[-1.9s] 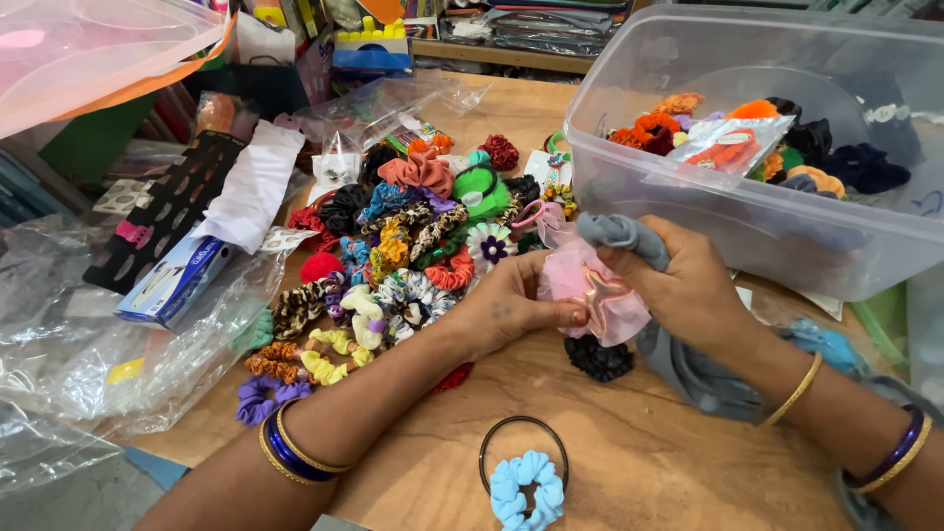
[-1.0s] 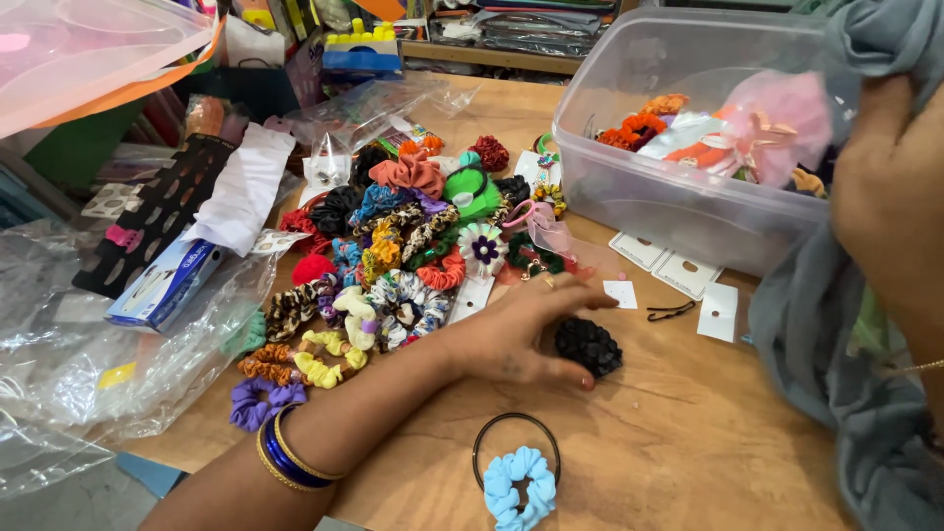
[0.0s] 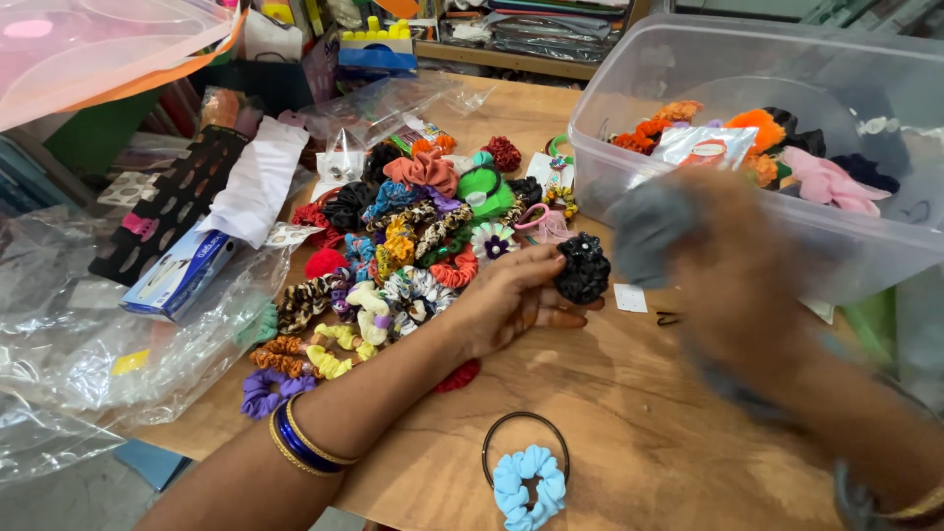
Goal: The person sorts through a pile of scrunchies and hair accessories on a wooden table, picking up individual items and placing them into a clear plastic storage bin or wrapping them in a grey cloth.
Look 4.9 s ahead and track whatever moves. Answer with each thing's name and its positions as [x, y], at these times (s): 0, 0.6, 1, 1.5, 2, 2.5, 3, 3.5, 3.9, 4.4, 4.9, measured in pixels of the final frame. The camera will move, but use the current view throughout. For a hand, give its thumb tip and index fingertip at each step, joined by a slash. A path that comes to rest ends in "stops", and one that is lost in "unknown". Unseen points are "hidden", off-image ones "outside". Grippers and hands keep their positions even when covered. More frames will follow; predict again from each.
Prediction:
grey cloth: [715, 361] [703, 342] [794, 302] [806, 344] [743, 370] [750, 368] [752, 370] [755, 367] [742, 363] [740, 361] [689, 381]
black scrunchie: [581, 268] [648, 220] [912, 74] [733, 168] [578, 310] [567, 308] [558, 307] [553, 317] [571, 314] [570, 303] [561, 274]
left hand: [554, 262]/[582, 262] [585, 303]/[594, 306] [578, 268]/[585, 303] [583, 259]/[578, 243] [595, 290]/[608, 277] [551, 235]/[605, 264] [545, 240]/[592, 277] [542, 238]/[603, 276] [576, 277]/[598, 277] [558, 248]/[604, 283] [569, 276]/[583, 257]
right hand: [666, 240]/[685, 182] [672, 193]/[678, 201] [884, 147]/[863, 145] [697, 241]/[704, 219] [602, 282]/[606, 253] [580, 322]/[563, 280] [593, 306]/[581, 279] [586, 319]/[560, 289] [594, 276]/[599, 255] [588, 296]/[579, 252] [629, 242]/[621, 233]

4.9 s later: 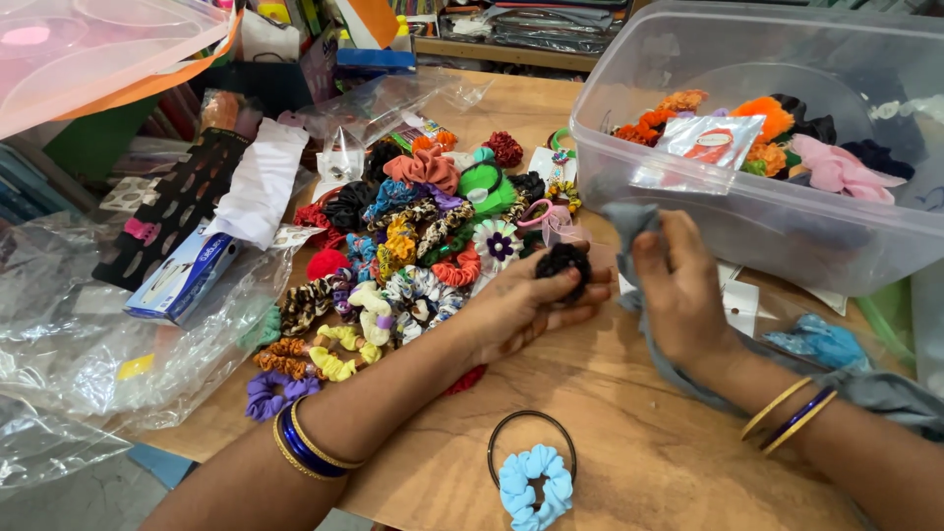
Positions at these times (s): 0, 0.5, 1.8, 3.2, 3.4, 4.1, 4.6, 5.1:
grey cloth: [693, 376] [747, 350] [774, 363] [688, 377] [686, 370] [729, 356] [729, 356] [776, 364]
black scrunchie: [562, 271] [589, 331] hidden hidden [573, 260] [566, 250] [562, 253] [536, 275]
light blue scrunchie: [535, 487] [535, 487] [535, 487] [535, 487] [535, 487] [538, 492] [543, 424] [594, 276]
thin black ring band: [531, 453] [531, 453] [531, 453] [531, 453] [531, 453] [531, 453] [528, 389] [537, 388]
left hand: [570, 273]/[584, 253] [586, 335]/[592, 324] [567, 305]/[589, 288] [568, 276]/[592, 270] [567, 275]/[600, 265] [545, 238]/[578, 244] [553, 238]/[567, 245] [561, 260]/[564, 249]
right hand: [629, 238]/[622, 229] [592, 298]/[576, 269] [583, 314]/[578, 258] [602, 296]/[608, 275] [618, 270]/[624, 255] [560, 480]/[529, 415] [559, 444]/[547, 402] [578, 303]/[606, 264]

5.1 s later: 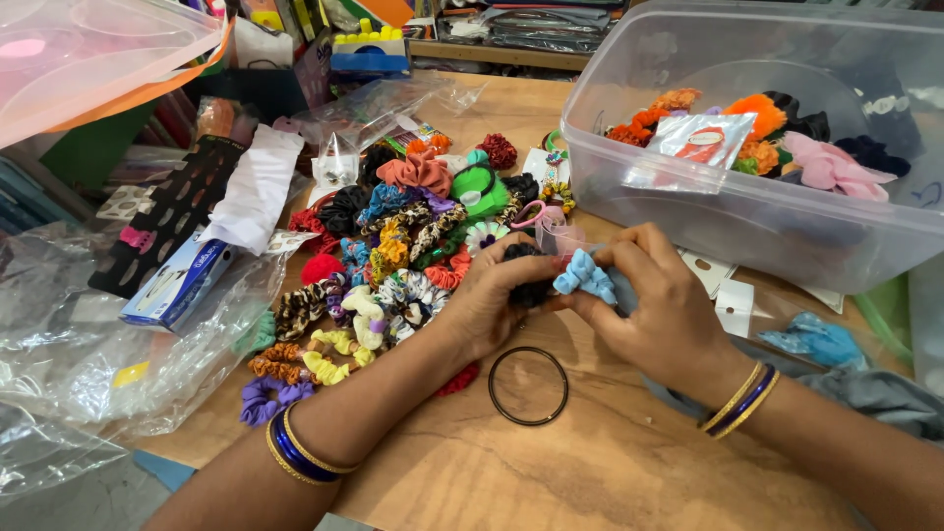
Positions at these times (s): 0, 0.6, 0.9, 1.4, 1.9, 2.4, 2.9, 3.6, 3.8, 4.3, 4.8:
grey cloth: [767, 361] [751, 365] [750, 376] [676, 355] [721, 360] [742, 363] [670, 371] [659, 369] [665, 374] [662, 377] [652, 384]
black scrunchie: [527, 276] [537, 280] [553, 288] [550, 278] [540, 280] [555, 289] [553, 293] [546, 286] [549, 286] [544, 283] [534, 282]
light blue scrunchie: [584, 276] [588, 286] [585, 286] [591, 274] [585, 270] [578, 266] [621, 292] [601, 289] [594, 289] [587, 293] [589, 302]
left hand: [551, 260]/[554, 249] [577, 298]/[571, 289] [586, 308]/[568, 287] [580, 292]/[574, 287] [572, 298]/[573, 297] [587, 304]/[589, 305] [583, 305]/[577, 295] [582, 300]/[570, 295] [588, 306]/[573, 293] [584, 302]/[567, 285] [560, 308]/[556, 278]
right hand: [568, 303]/[596, 264] [575, 310]/[587, 276] [587, 315]/[583, 278] [661, 252]/[630, 247] [580, 330]/[552, 269] [597, 299]/[578, 248] [617, 260]/[614, 255] [601, 283]/[600, 257] [596, 288]/[608, 284] [598, 291]/[595, 270] [591, 304]/[564, 278]

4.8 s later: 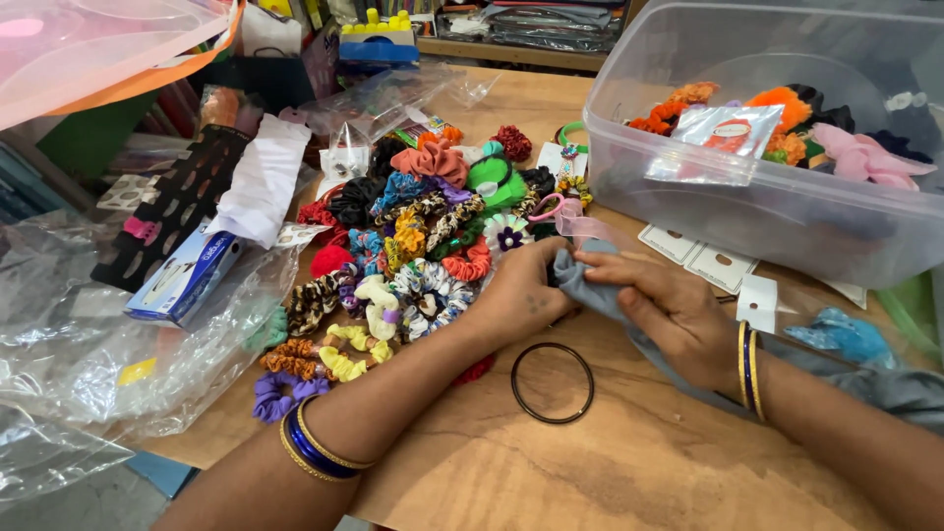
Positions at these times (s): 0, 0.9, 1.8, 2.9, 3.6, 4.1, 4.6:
black scrunchie: [553, 274] [563, 284] [555, 276] [551, 288] [548, 307] [545, 317] [546, 318]
left hand: [580, 300]/[576, 270] [602, 304]/[610, 274] [598, 295]/[584, 279] [587, 292]/[585, 270] [593, 300]/[590, 265] [587, 292]/[592, 281] [604, 307]/[591, 275]
right hand: [616, 296]/[589, 269] [614, 281]/[606, 288] [653, 242]/[628, 254] [630, 261]/[622, 244] [645, 250]/[626, 241] [633, 276]/[626, 239] [618, 289]/[623, 262]

